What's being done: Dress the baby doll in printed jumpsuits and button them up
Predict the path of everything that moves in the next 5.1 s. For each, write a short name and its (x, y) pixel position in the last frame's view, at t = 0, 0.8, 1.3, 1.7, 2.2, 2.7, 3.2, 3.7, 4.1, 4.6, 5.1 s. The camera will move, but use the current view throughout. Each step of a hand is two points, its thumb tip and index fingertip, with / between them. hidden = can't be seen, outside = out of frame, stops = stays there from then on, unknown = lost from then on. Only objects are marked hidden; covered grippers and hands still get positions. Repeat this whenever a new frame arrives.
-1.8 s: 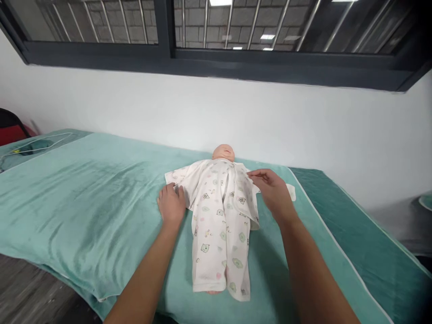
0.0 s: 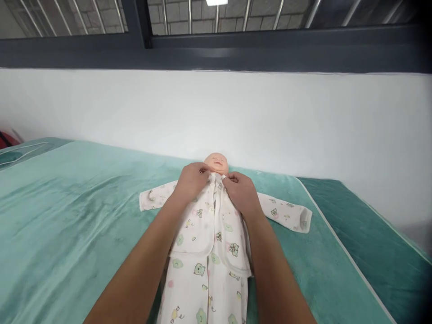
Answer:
white printed baby outfit with buttons: (212, 236) (211, 238) (211, 240) (212, 240) (210, 247) (208, 249) stops
left hand: (211, 173)/(217, 174) (217, 173)/(216, 173) (214, 179)/(218, 173) (211, 179)/(217, 176) (204, 184)/(215, 179) (208, 192)/(215, 190) (212, 194)/(211, 194) (217, 191)/(214, 196) (217, 188)/(212, 196) (216, 190)/(212, 201) (215, 195)/(212, 201)
right hand: (225, 179)/(225, 184) (216, 179)/(215, 179) (214, 183)/(217, 179) (215, 183)/(217, 178) (217, 190)/(211, 184) (215, 193)/(221, 203) (217, 191)/(223, 201) (225, 184)/(231, 196) (221, 184)/(225, 197) (219, 190)/(219, 193) (219, 193)/(216, 192)

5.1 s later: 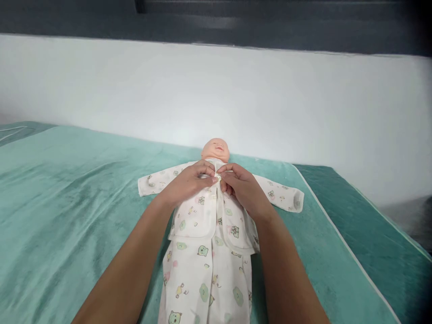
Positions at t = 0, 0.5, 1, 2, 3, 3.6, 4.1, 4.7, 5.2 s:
left hand: (218, 177)/(216, 183) (218, 198)/(216, 203) (215, 191)/(211, 196) (211, 189)/(206, 192) (219, 192)/(208, 194) (215, 194)/(201, 192) (214, 194)/(199, 195) (211, 210)/(212, 210) (198, 175)/(206, 168)
right hand: (223, 176)/(219, 174) (228, 207)/(240, 212) (223, 212)/(229, 215) (211, 183)/(221, 199) (212, 177)/(216, 194) (212, 191)/(211, 188) (210, 191)/(212, 190) (216, 188)/(217, 188) (210, 175)/(206, 162)

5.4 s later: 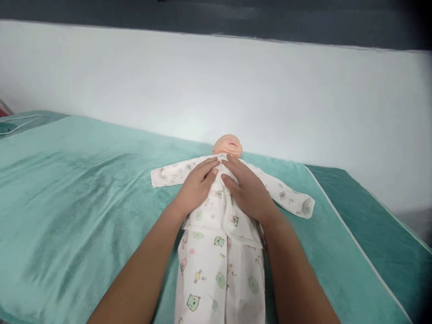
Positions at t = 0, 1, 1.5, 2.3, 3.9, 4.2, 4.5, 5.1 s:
white printed baby outfit with buttons: (223, 221) (227, 238) (231, 256) (224, 217) (226, 235) stops
white baby garment with teal prints: hidden hidden hidden hidden hidden outside (52, 318) (300, 220)
left hand: (218, 169)/(225, 161) outside/(174, 319) outside (161, 198)/(155, 178) unknown
right hand: (226, 174)/(218, 161) outside outside (300, 210)/(310, 203) (296, 233)/(292, 216) (306, 315)/(297, 285) unknown

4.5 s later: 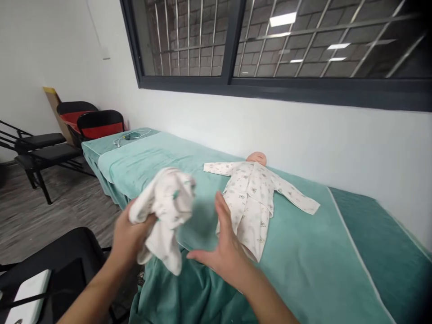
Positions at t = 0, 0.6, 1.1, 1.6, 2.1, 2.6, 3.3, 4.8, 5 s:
white baby garment with teal prints: (165, 212) (310, 222) (331, 258) (365, 280) (365, 280) (365, 280) (365, 280) hidden hidden
left hand: (155, 211)/(149, 199) (244, 237)/(244, 216) (216, 220)/(219, 217) (231, 232)/(237, 229) (254, 161)/(257, 163) (256, 163)/(262, 163) (254, 166)/(258, 166) (189, 191)/(191, 186) (126, 236)/(114, 235)
right hand: (191, 252)/(214, 200) (304, 232)/(300, 230) (324, 255)/(339, 240) (285, 228)/(290, 217) (265, 166)/(262, 165) stops

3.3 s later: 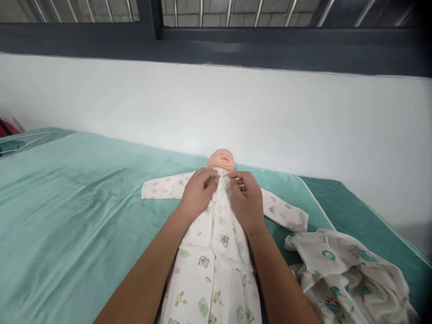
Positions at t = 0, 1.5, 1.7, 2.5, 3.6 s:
white printed baby outfit with buttons: (217, 237) (220, 222) stops
left hand: (215, 179)/(222, 179) (71, 293)/(81, 271) outside outside outside

